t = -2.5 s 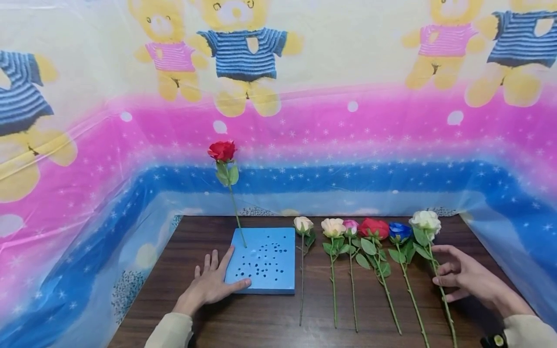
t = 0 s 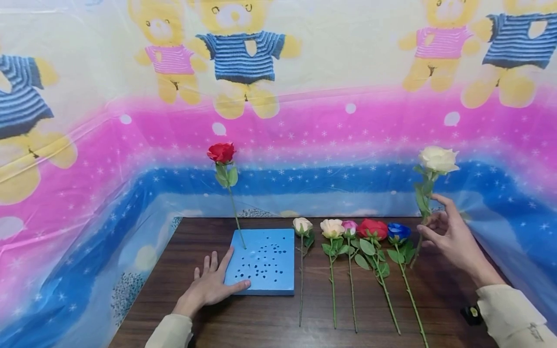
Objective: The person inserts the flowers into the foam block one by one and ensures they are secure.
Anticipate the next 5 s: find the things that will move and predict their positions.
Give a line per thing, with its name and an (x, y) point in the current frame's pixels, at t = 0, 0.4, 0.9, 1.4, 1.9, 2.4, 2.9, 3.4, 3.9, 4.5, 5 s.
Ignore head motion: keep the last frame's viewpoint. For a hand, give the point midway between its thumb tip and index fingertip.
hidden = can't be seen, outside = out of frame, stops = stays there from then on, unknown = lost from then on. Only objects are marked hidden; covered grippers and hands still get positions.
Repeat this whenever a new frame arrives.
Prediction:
large white rose: (429, 189) (426, 181) (419, 177) (405, 175) (383, 172) (361, 171) (343, 171) (327, 172) (312, 171) (294, 173) (279, 175)
right hand: (412, 209) (408, 201) (402, 196) (389, 194) (370, 191) (350, 189) (333, 189) (318, 191) (304, 190) (288, 192) (272, 195)

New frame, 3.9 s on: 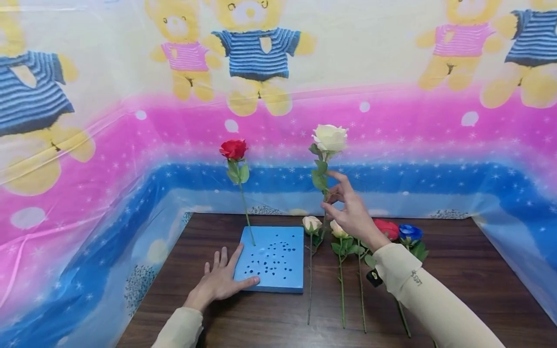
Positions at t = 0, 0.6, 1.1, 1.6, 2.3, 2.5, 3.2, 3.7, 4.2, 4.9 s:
large white rose: (325, 170) (305, 172) (289, 173) (280, 177) (267, 181) (266, 181) (261, 184) (261, 185) (259, 185) (240, 193)
right hand: (316, 189) (299, 190) (283, 193) (274, 195) (262, 198) (261, 197) (259, 200) stops

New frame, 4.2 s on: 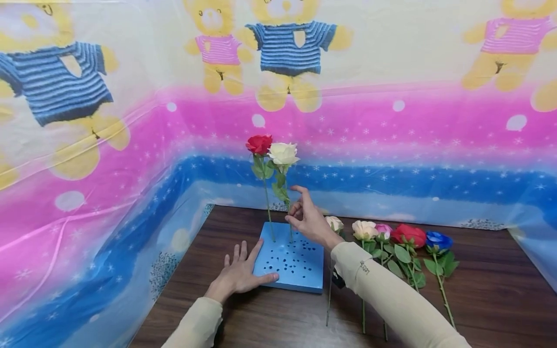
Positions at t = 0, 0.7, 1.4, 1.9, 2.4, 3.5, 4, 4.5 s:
large white rose: (284, 183) (264, 189) stops
right hand: (282, 200) (285, 200) (299, 193) (314, 191) (336, 190) (396, 190) (414, 198) (426, 206)

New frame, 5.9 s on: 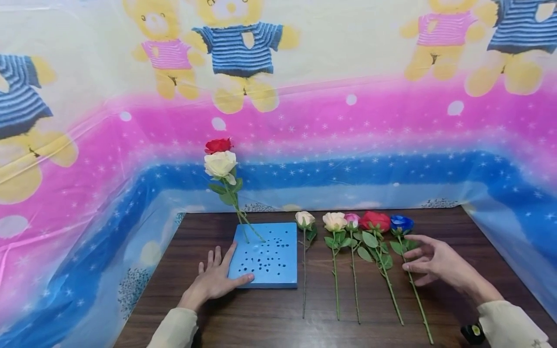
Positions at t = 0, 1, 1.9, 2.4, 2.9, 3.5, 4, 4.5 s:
blue rose: (405, 254) (405, 254) (407, 254) (412, 253) (415, 232) (407, 215) (397, 204) (390, 190)
right hand: (393, 246) (393, 262) (396, 261) (400, 253) (400, 235) (393, 221) (384, 212) (378, 200)

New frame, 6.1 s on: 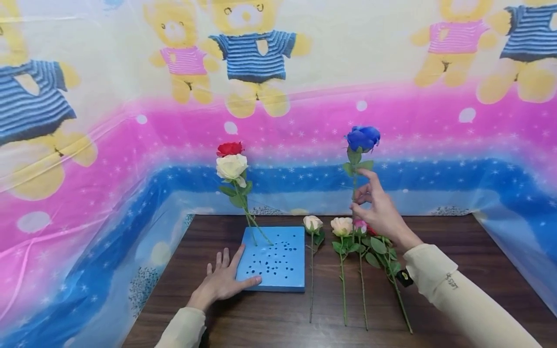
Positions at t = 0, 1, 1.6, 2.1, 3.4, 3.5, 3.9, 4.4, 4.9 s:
blue rose: (356, 175) (320, 178) (307, 179) (293, 182) (282, 190) (282, 189) (279, 187) stops
right hand: (343, 188) (311, 190) (297, 192) (286, 194) (277, 201) (276, 201) (277, 206) (281, 212) (300, 216)

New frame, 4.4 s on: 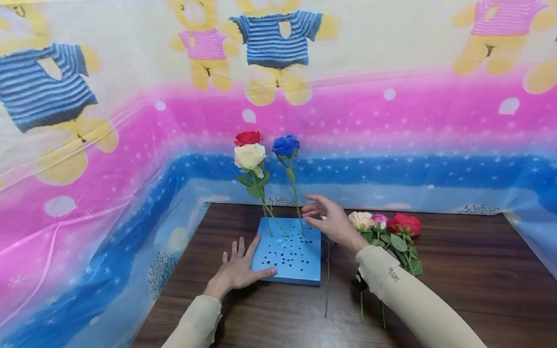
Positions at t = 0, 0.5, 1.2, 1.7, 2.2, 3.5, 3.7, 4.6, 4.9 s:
wide red rose with many leaves: (406, 251) (406, 251) (406, 251) (406, 251) (406, 251) (406, 251) (406, 251) (431, 264) (431, 261)
right hand: (297, 205) (318, 210) (381, 221) (397, 237) (399, 248) (396, 264) (396, 265) (396, 263) (397, 259)

